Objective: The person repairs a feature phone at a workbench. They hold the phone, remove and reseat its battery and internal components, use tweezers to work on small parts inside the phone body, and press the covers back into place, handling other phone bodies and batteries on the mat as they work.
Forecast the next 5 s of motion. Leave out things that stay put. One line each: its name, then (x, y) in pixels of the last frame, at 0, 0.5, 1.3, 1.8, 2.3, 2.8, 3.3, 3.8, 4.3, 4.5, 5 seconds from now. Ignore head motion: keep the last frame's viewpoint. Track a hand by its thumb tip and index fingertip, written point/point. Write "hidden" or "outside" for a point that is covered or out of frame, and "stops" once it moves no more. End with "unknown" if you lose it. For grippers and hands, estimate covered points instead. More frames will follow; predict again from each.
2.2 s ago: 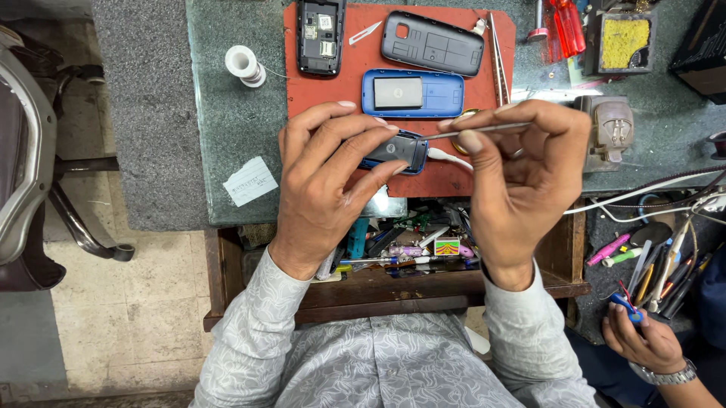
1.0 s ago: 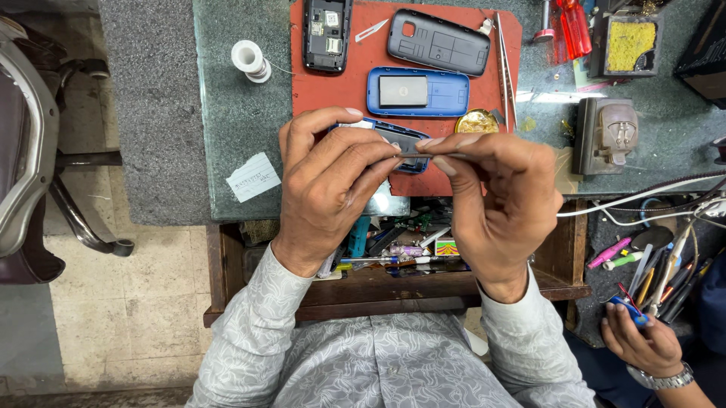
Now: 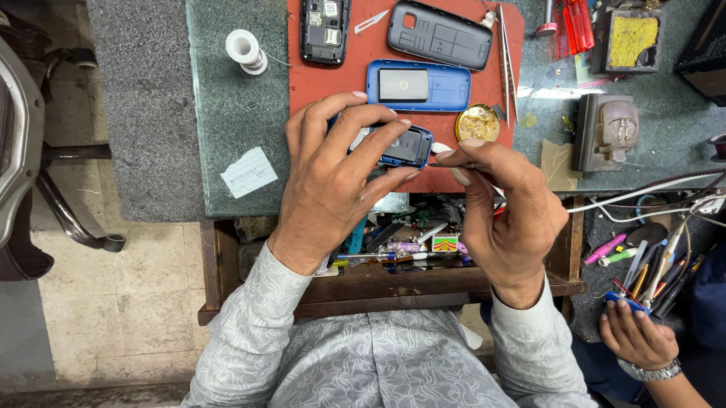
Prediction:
blue feature phone: (392, 143) (392, 143) (392, 144) (392, 143) (392, 143) (392, 144) (383, 144) (385, 145) (386, 145) (388, 159) (402, 114)
thin metal pick tool: (456, 165) (454, 167) (429, 170) (432, 170) (419, 169) (421, 170) (564, 104) (525, 78) stops
white charging cable: (442, 148) (442, 148) (442, 148) (442, 148) (442, 148) (442, 148) (442, 148) (491, 154) (581, 225) (586, 239) (565, 223)
left hand: (410, 179)/(404, 125) (410, 178)/(404, 124) (410, 180)/(402, 126) (409, 180)/(402, 126) (406, 179)/(401, 125) (407, 178)/(400, 126) (386, 181)/(381, 122) (363, 170)/(353, 126) (344, 148)/(348, 121) (360, 152)/(354, 109) (418, 143)/(418, 94)
right hand: (465, 162)/(481, 141) (460, 162)/(473, 145) (456, 164)/(451, 157) (448, 157)/(448, 154) (451, 161)/(449, 159) (446, 159)/(447, 162) (569, 123)/(581, 132) (497, 136)/(513, 118) (426, 161)/(434, 124) (427, 191)/(433, 160) (440, 169)/(448, 142)

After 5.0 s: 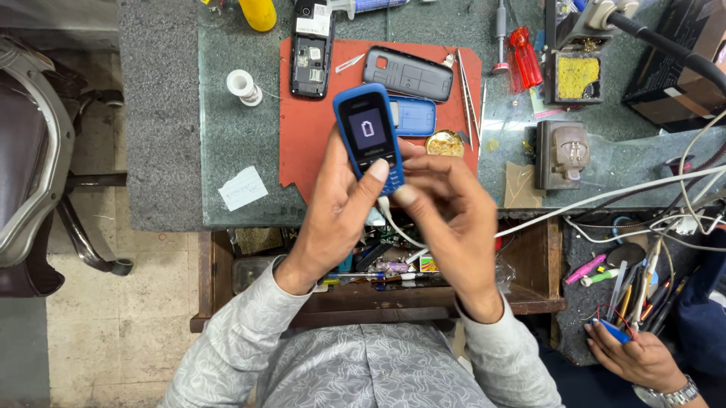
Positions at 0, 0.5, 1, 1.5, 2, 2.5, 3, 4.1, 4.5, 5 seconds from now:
blue feature phone: (370, 138) (313, 131) (297, 142) (295, 143) (302, 146) (315, 156) (348, 169) (518, 137) (514, 123) (515, 113)
blue phone back cover: (411, 116) (403, 116) (403, 118) (390, 124) (382, 98) (329, 151) (354, 168) hidden hidden hidden
loose phone battery: (394, 113) (394, 113) (376, 114) (374, 123) (362, 132) (362, 132) (362, 132) (362, 132) (362, 132) (377, 116)
white charging cable: (510, 230) (416, 234) (401, 216) (392, 222) (392, 220) (483, 193) (501, 195) (646, 170) (623, 165) (536, 206)
left hand: (383, 162)/(384, 122) (353, 149)/(316, 106) (287, 136)/(292, 92) (257, 134)/(286, 86) (280, 140)/(279, 89) (309, 152)/(285, 91) (304, 149)/(312, 97) (364, 158)/(365, 135) (342, 157)/(336, 120) (375, 139)/(375, 99)
right hand: (407, 186)/(414, 163) (414, 126)/(424, 93) (404, 130)/(422, 93) (411, 128)/(415, 109) (414, 121)/(412, 102) (349, 202)/(349, 153) (377, 220)/(372, 170) (499, 158)/(550, 125) (494, 143)/(545, 106) (437, 168)/(449, 131)

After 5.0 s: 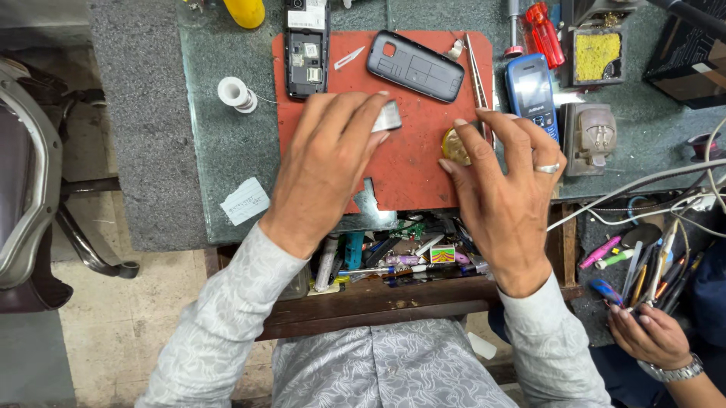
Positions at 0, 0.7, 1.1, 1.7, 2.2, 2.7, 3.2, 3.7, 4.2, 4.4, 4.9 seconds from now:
black feature phone: (306, 45) (318, 20) (315, 26) (312, 74) (335, 127) (342, 143) (326, 107) (329, 116) (330, 118) (330, 118) (341, 123)
thin metal pick tool: hidden hidden hidden hidden (495, 132) (514, 146) (467, 172) (437, 146) (480, 131) (483, 136) (427, 136)
round gold flux tin: (456, 146) (469, 109) stops
syringe with blue label: outside outside (387, 1) outside stops
left hand: (382, 139)/(381, 96) (334, 66)/outside (317, 77)/outside (336, 112)/(292, 25) (282, 117)/(330, 81) (329, 130)/(341, 98) (291, 93)/(323, 60) (282, 102)/(326, 63) (282, 103)/(331, 66) (280, 104)/(330, 67) (311, 117)/(348, 64)
right hand: (449, 164)/(462, 126) (436, 158)/(440, 142) (466, 150)/(471, 136) (542, 109)/(556, 97) (504, 153)/(511, 136) (518, 169)/(526, 157) (495, 166)/(500, 164) (435, 157)/(439, 157) (498, 139)/(483, 122) (503, 146)/(486, 134) (441, 150)/(448, 138)

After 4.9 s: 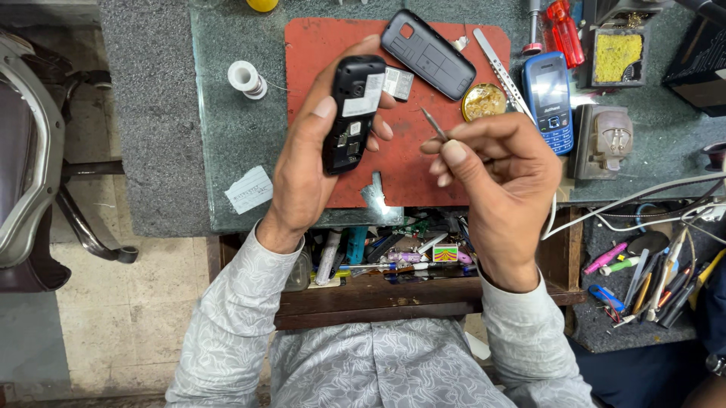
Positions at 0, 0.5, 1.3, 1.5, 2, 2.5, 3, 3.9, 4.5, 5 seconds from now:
black feature phone: (353, 113) (390, 105) (413, 145) (410, 148) (397, 143) (398, 143) (402, 141) (398, 135) (398, 133) (392, 122)
thin metal pick tool: (440, 130) (428, 126) (440, 164) (435, 165) (426, 148) (429, 149) (429, 149) (425, 141) (424, 139) (444, 123)
left hand: (323, 105)/(363, 52) (364, 128)/(394, 79) (403, 164)/(428, 122) (397, 165)/(428, 121) (390, 159)/(415, 111) (389, 161)/(416, 109) (393, 160)/(417, 109) (389, 153)/(414, 101) (390, 152)/(411, 100) (383, 145)/(397, 85)
right hand: (454, 146)/(462, 133) (449, 143)/(446, 128) (452, 172)/(416, 180) (445, 179)/(418, 181) (446, 166)/(427, 147) (435, 158)/(429, 153) (438, 155)/(430, 166) (433, 151)/(431, 152) (433, 146)/(430, 139) (454, 131)/(459, 122)

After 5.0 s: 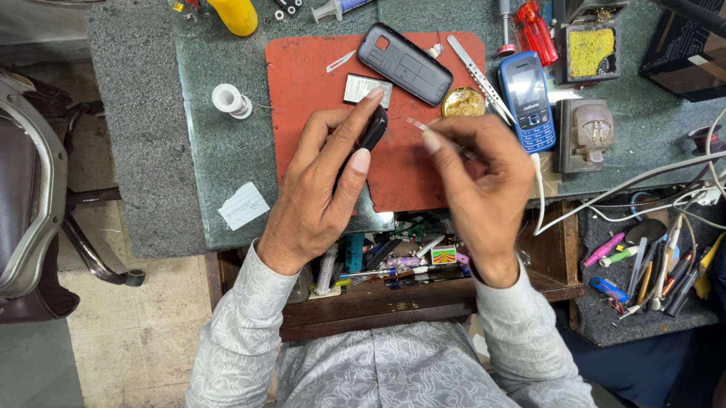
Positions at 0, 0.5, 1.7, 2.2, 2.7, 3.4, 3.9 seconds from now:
black feature phone: (371, 131) (346, 114) (333, 115) (315, 127) (324, 136) (352, 141) (352, 137)
thin metal pick tool: (424, 128) hidden hidden (433, 117) (396, 118) (393, 138) (387, 130)
left hand: (365, 153)/(373, 95) (337, 139)/(335, 85) (316, 132)/(328, 81) (281, 119)/(321, 72) (293, 125)/(341, 87) (334, 166)/(358, 118) (334, 163)/(355, 113)
right hand: (435, 135)/(439, 126) (450, 104)/(432, 88) (454, 107)/(429, 76) (429, 118)/(423, 108) (389, 117)/(392, 109) (414, 143)/(382, 161) (415, 156)/(392, 120)

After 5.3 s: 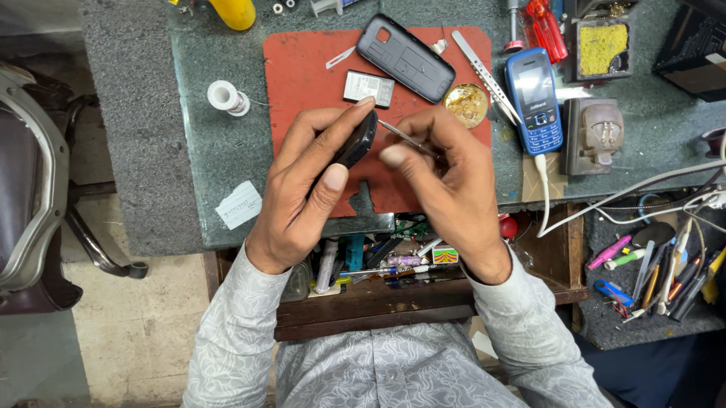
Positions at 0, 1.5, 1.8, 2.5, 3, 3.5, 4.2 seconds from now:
black feature phone: (355, 142) (317, 118) (340, 108) (394, 39) (337, 85) (357, 100) (394, 104)
thin metal pick tool: (411, 141) (403, 121) (400, 129) (508, 107) (409, 122) (401, 127) (401, 132)
left hand: (342, 169)/(360, 112) (334, 129)/(335, 86) (383, 124)/(362, 90) (420, 52)/(406, 23) (292, 63)/(355, 34) (321, 81)/(379, 70) (377, 132)/(397, 80)
right hand: (397, 145)/(398, 146) (412, 132)/(411, 125) (408, 134)/(404, 131) (495, 96)/(501, 91) (418, 129)/(421, 120) (407, 134)/(412, 125) (411, 138)/(397, 144)

